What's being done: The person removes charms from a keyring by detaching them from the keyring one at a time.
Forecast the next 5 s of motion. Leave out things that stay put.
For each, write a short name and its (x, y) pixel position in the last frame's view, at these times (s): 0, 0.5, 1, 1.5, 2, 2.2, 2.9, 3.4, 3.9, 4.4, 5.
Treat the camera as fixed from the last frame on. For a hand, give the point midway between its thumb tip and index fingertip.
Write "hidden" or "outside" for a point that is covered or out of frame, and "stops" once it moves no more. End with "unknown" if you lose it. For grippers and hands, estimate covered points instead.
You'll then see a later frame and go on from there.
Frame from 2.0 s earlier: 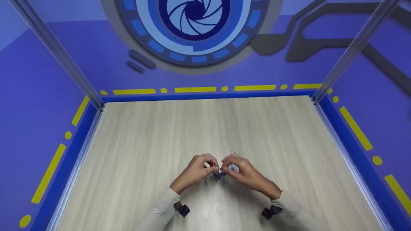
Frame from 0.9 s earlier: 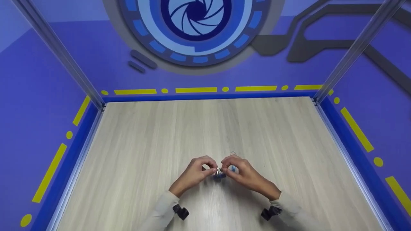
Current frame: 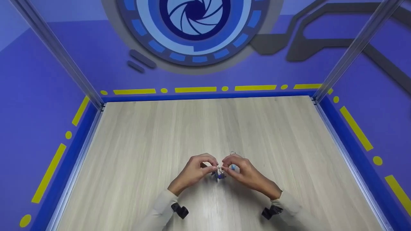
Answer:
keyring with dark blue-grey charm: (218, 173) (217, 175) (218, 176) (215, 173) (213, 170) (210, 169) (209, 170) (210, 169) (212, 170) stops
bright blue animal charm: hidden hidden hidden (222, 175) (224, 175) (222, 176) (221, 172) (221, 167) stops
left hand: (220, 170) (218, 172) (220, 172) (217, 171) (215, 168) (212, 168) (212, 167) (213, 167) (214, 167) (216, 166) (218, 167)
right hand: (226, 171) (226, 172) (226, 173) (226, 172) (227, 173) (226, 172) (225, 160) (224, 156) (225, 154) (226, 162) (223, 167)

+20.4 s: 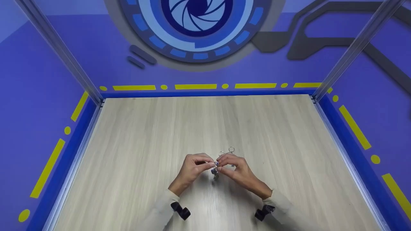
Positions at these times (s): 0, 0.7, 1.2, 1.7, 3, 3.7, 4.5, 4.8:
keyring with dark blue-grey charm: (214, 170) (213, 170) (213, 169) (207, 166) (200, 168) (203, 168) (206, 167) (208, 168)
grey, yellow and blue figure charm: (215, 176) (214, 175) (214, 175) (217, 177) (212, 172) (210, 165) stops
left hand: (218, 166) (217, 167) (217, 165) (210, 164) (202, 166) (204, 166) (207, 165) (209, 166)
right hand: (219, 171) (218, 172) (216, 174) (221, 175) (213, 159) (214, 154) (217, 157) (219, 163)

